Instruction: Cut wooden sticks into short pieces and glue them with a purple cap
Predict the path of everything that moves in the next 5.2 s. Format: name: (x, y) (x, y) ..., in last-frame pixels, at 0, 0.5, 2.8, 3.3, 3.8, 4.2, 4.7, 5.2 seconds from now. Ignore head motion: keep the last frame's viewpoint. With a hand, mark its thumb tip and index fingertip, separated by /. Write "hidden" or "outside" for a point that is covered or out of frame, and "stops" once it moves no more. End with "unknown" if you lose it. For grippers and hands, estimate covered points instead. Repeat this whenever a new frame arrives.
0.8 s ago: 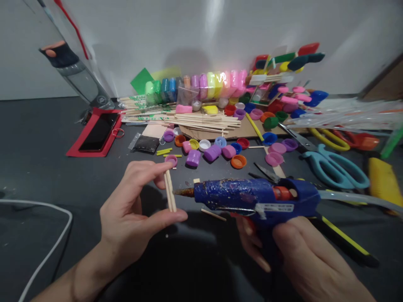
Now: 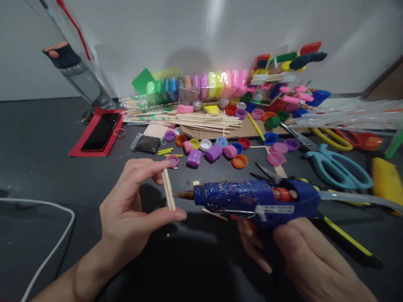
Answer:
blue hot glue gun: (258, 202) (256, 203) (257, 189) (171, 171) (132, 177) stops
bundle of short wooden sticks: (169, 190) (167, 190) (157, 189) (127, 238) (147, 226) (182, 222) (188, 220) (193, 225)
single short wooden stick: (215, 215) (215, 215) (215, 215) (210, 217) (206, 220) (206, 215) (204, 238) (206, 241)
left hand: (184, 203)/(170, 161) (183, 202)/(169, 161) (181, 205)/(155, 164) unknown
right hand: (263, 215)/(252, 252) (267, 215)/(258, 262) (282, 196)/(241, 224) (165, 181)/(164, 206) (215, 216)/(221, 223) (204, 219)/(211, 223) (205, 234)/(202, 231) (204, 247)/(210, 246)

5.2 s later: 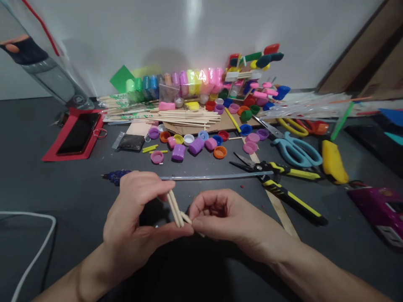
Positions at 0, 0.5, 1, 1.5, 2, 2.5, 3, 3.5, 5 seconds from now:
bundle of short wooden sticks: (175, 208) (184, 206) (188, 202) (188, 198) (188, 197) (188, 198) (188, 199) (185, 198) (192, 217)
single short wooden stick: (188, 221) (195, 205) (192, 198) (192, 197) (192, 197) (191, 197) (191, 198) (187, 197) hidden
left hand: (190, 227)/(176, 184) (199, 223)/(185, 188) (197, 212)/(185, 183) (196, 207)/(186, 181) (197, 206)/(186, 180) (197, 205)/(186, 180) (197, 206)/(187, 181) (198, 209)/(177, 188) (208, 229)/(183, 204)
right hand: (187, 226)/(193, 225) (190, 209)/(198, 206) (191, 200)/(196, 203) (190, 198)/(197, 199) (188, 199)/(198, 199) (185, 199)/(198, 200) (184, 200)/(196, 202) (202, 176)/(207, 188) (213, 229)/(208, 218)

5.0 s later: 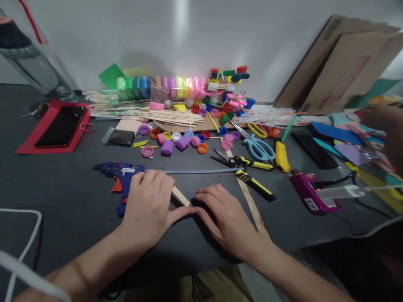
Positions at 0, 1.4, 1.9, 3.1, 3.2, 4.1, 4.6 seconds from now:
bundle of short wooden sticks: (181, 197) (179, 194) (177, 193) (181, 192) (184, 189) (180, 210) (180, 210)
left hand: (194, 205)/(174, 187) (173, 194)/(170, 198) (162, 177)/(162, 175) (125, 158)/(130, 156) (102, 151)/(109, 150) (144, 167)/(149, 166) (124, 159)/(126, 156)
right hand: (197, 205)/(194, 199) (188, 193)/(189, 195) (186, 190)/(187, 194) (190, 191)/(192, 194) (194, 188)/(194, 191) (186, 219)/(175, 197) (203, 170)/(204, 172)

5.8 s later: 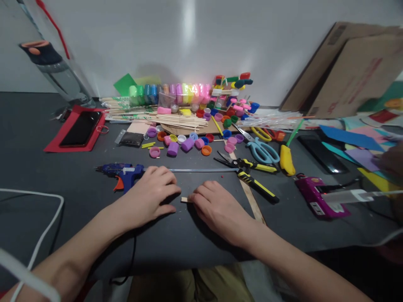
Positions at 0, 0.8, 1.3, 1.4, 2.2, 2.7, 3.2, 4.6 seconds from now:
bundle of short wooden sticks: (186, 200) (198, 189) (185, 192) (184, 192) (182, 187) (191, 199) (185, 197) (194, 188)
left hand: (177, 205)/(182, 194) (182, 191)/(189, 167) (183, 194)/(186, 189) (180, 191)/(182, 190) (177, 187)/(180, 189) (182, 192)/(188, 184) (169, 172)/(171, 169) (159, 162)/(164, 158)
right hand: (197, 203)/(193, 205) (207, 189)/(201, 192) (193, 188)/(189, 190) (192, 186)/(186, 186) (210, 230)/(208, 191) (254, 185)/(253, 186) (188, 197)/(191, 195) (178, 159)/(181, 147)

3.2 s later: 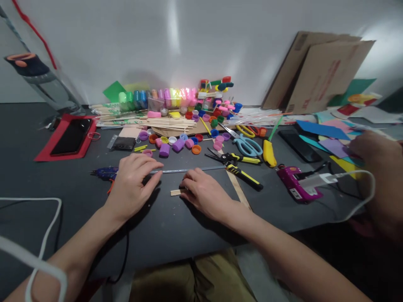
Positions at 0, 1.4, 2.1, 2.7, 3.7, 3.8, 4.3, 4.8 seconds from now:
bundle of short wooden sticks: (177, 193) (184, 183) (184, 183) (184, 183) (183, 183) stops
purple plastic cap: (164, 151) (164, 151) (165, 173) (167, 186) (171, 187) stops
purple plastic cap: (178, 145) hidden (182, 158) (196, 173) hidden hidden hidden hidden
left hand: (160, 171)/(162, 167) (150, 162)/(155, 158) (164, 178)/(167, 167) (165, 187)/(170, 180) (172, 189)/(175, 180) stops
right hand: (181, 193)/(183, 191) (169, 159)/(171, 147) (183, 159)/(180, 148) (196, 175)/(205, 178) (187, 184)/(187, 182) (186, 183)/(188, 185) stops

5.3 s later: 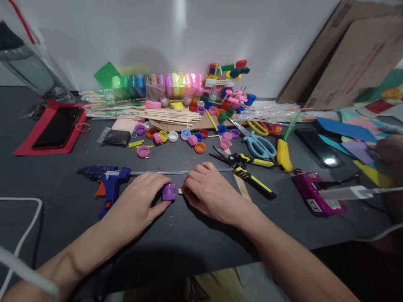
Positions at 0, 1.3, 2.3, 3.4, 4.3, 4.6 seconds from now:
bundle of short wooden sticks: (181, 191) (187, 189) (189, 193) (177, 194) (180, 187) (179, 187)
purple plastic cap: (169, 192) (171, 192) (168, 197) (165, 198) (160, 191) (160, 188)
purple plastic cap: hidden hidden hidden (224, 177) (196, 187) (194, 187)
right hand: (185, 190)/(188, 193) (186, 187)/(183, 190) (183, 193)/(184, 196) (175, 193)/(178, 192) (188, 199)/(186, 178) (187, 197)/(184, 180)

